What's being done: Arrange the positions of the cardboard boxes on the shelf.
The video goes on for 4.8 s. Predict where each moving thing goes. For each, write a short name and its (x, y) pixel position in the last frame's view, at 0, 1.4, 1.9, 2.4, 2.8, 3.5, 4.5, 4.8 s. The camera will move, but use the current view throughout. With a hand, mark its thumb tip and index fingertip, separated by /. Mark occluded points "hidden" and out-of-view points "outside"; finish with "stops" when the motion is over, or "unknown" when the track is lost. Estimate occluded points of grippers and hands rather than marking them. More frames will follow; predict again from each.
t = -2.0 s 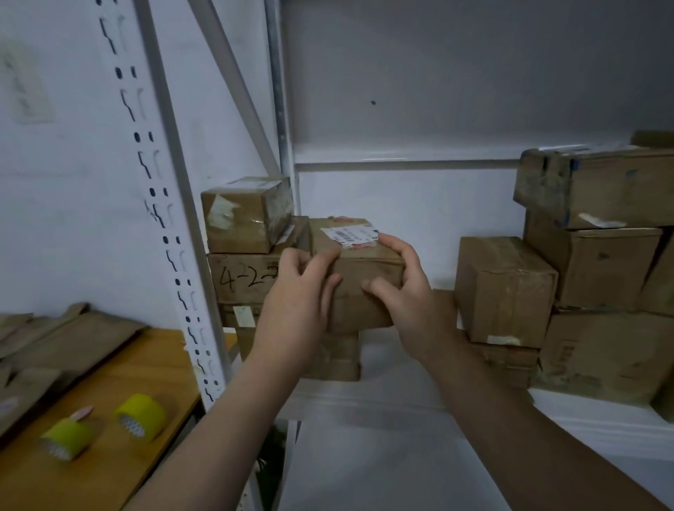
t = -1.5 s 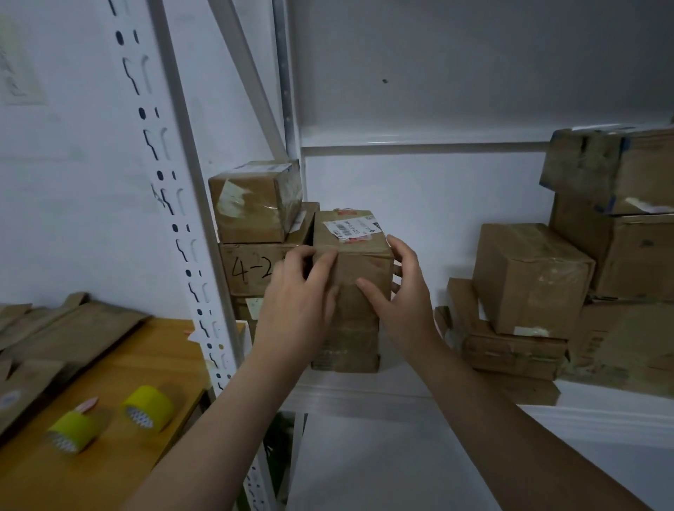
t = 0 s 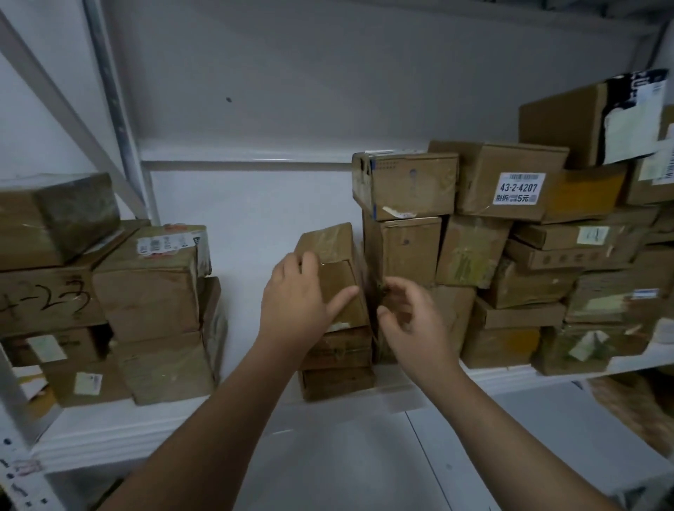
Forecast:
taped box marked 4-3-37: (333, 276) (282, 269) (278, 266) (261, 265) (225, 209) (119, 216) (114, 222) (114, 222)
wide flat box with red stripe, label J6-S04: (337, 348) (337, 348) (337, 348) (337, 348) (337, 348) (337, 348) (309, 326) (321, 324)
left hand: (354, 283)/(316, 260) (274, 309)/(243, 323) (233, 320)/(215, 283) (214, 323)/(200, 292) (124, 256)/(144, 224) (21, 230)/(31, 186) (289, 345)/(286, 321) (297, 328)/(287, 338)
right hand: (379, 306)/(381, 275) (314, 324)/(319, 310) (286, 337)/(321, 280) (269, 337)/(311, 277) (244, 228)/(283, 198) (119, 216)/(156, 172) (336, 366)/(337, 342) (339, 372)/(351, 334)

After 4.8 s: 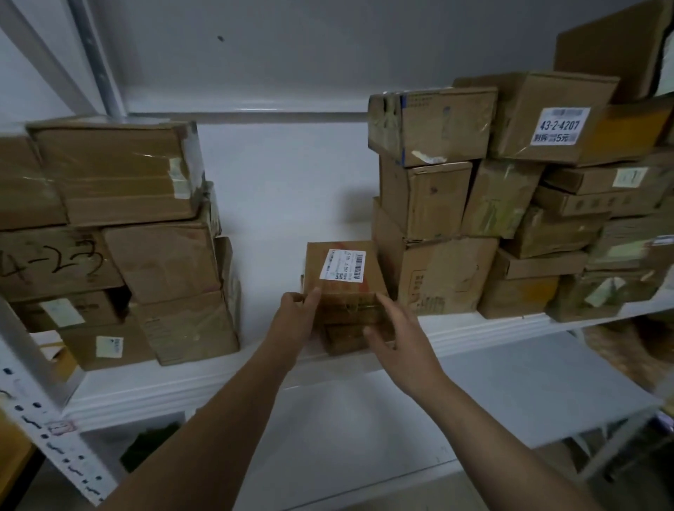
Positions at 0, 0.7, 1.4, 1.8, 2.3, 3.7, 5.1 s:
wide flat box with red stripe, label J6-S04: (343, 279) (342, 301) (337, 302) (302, 278) outside (62, 92) (62, 92)
small flat box with white label: (348, 337) (348, 337) (348, 337) (348, 337) (348, 337) (348, 337) (405, 352)
left hand: (317, 284)/(306, 296) (294, 335)/(237, 287) (270, 348)/(258, 311) (218, 368)/(189, 303) outside (267, 322)/(267, 289) (328, 358)/(307, 339)
right hand: (364, 325)/(373, 288) (391, 313)/(410, 277) (409, 293)/(412, 270) (379, 328)/(404, 265) (65, 56)/outside (344, 290)/(339, 265) (441, 339)/(457, 299)

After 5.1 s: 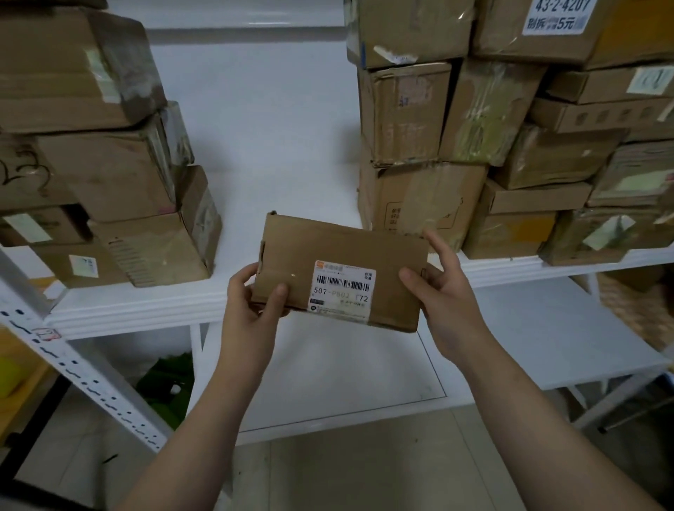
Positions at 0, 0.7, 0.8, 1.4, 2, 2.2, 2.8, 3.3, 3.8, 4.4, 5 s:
small flat box with white label: (341, 272) (314, 274) (303, 265) (222, 237) (183, 227) stops
box with blue tape marked 4-2-65: (411, 29) (411, 29) (411, 29) (411, 29) (411, 29) (411, 29) (393, 17) outside (302, 38) (263, 140) (229, 196)
left hand: (282, 283)/(262, 264) (259, 276)/(249, 263) (285, 297)/(280, 278) (219, 303)/(217, 276) (235, 253)/(242, 222) (268, 181)/(276, 148) outside outside (266, 94)/(228, 34) (223, 184)/(196, 135) (205, 235)/(198, 197)
right hand: (401, 270)/(423, 228) (347, 306)/(353, 264) (325, 298)/(337, 258) (249, 269)/(250, 256) (293, 228)/(292, 208) (343, 149)/(342, 120) outside outside (348, 114)/(369, 58) (281, 197)/(302, 138) (245, 218)/(255, 182)

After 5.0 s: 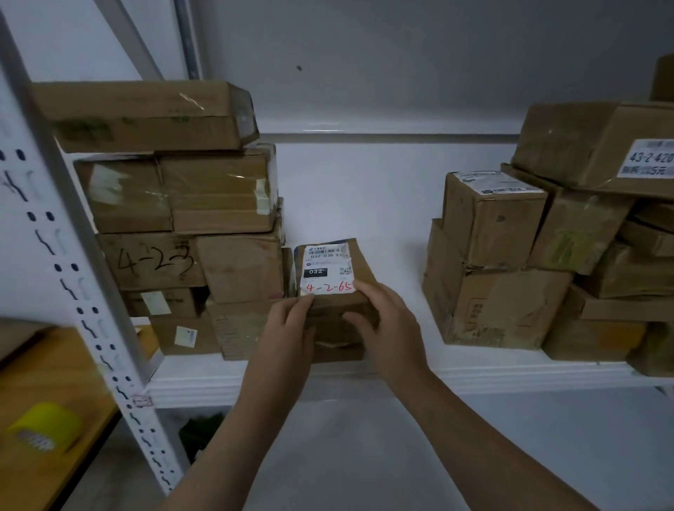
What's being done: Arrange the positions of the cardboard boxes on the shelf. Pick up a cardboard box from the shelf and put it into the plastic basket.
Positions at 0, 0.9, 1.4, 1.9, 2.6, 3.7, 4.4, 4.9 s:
box with blue tape marked 4-2-65: (332, 287) (331, 310) stops
narrow box with large white shipping label: (493, 218) (493, 218) (502, 218) (513, 203) (485, 278) (329, 254) (316, 250) (317, 252)
left hand: (311, 323)/(307, 286) (392, 306)/(395, 283) (513, 223)/(494, 166) (506, 241)/(498, 206) (478, 341)/(469, 310) (316, 261)/(314, 229) (303, 268)/(300, 242) (394, 258)/(392, 235)
right hand: (347, 308)/(356, 276) (440, 296)/(445, 265) (548, 243)/(561, 207) (566, 231)/(552, 228) (518, 334)/(538, 312) (349, 266)/(344, 232) (324, 251)/(338, 215) (457, 243)/(455, 227)

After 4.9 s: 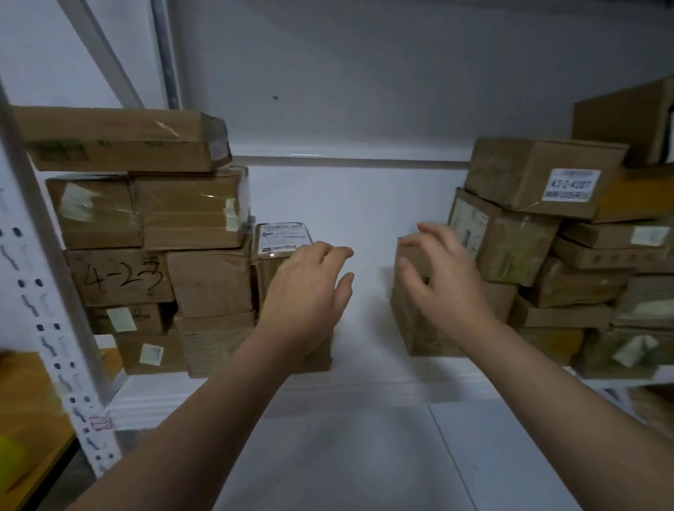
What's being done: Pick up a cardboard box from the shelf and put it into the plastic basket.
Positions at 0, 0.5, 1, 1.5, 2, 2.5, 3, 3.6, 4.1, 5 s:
box with 43-2-4207 sticker and yellow note: (548, 177) (540, 177) (542, 163) (543, 149) (477, 199) (366, 300) (399, 382) outside outside outside
left hand: (346, 273)/(346, 252) (545, 199)/(530, 141) (558, 189)/(547, 148) (559, 179)/(531, 173) (503, 266)/(454, 209) (359, 381)/(316, 323) (384, 470)/(351, 401) outside outside outside
right hand: (403, 259)/(402, 245) (604, 208)/(618, 172) (617, 188)/(630, 157) (628, 198)/(643, 180) (614, 251)/(586, 218) (448, 373)/(439, 328) (479, 477)/(470, 432) outside unknown

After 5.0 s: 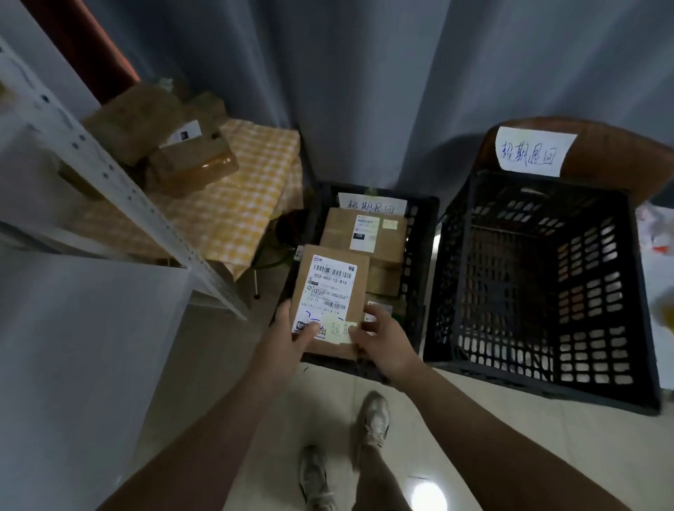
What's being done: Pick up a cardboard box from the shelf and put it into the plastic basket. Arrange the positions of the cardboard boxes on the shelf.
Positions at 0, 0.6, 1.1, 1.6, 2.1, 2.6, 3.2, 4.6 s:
left hand: (315, 323)/(300, 303) (327, 307)/(306, 290) (337, 326)/(333, 300) (327, 314)/(334, 295) (315, 288)/(310, 259) (155, 388)/(97, 317) unknown
right hand: (351, 328)/(355, 308) (348, 309)/(353, 289) (344, 322)/(342, 300) (348, 315)/(351, 293) (348, 285)/(356, 257) (234, 337)/(212, 242) unknown

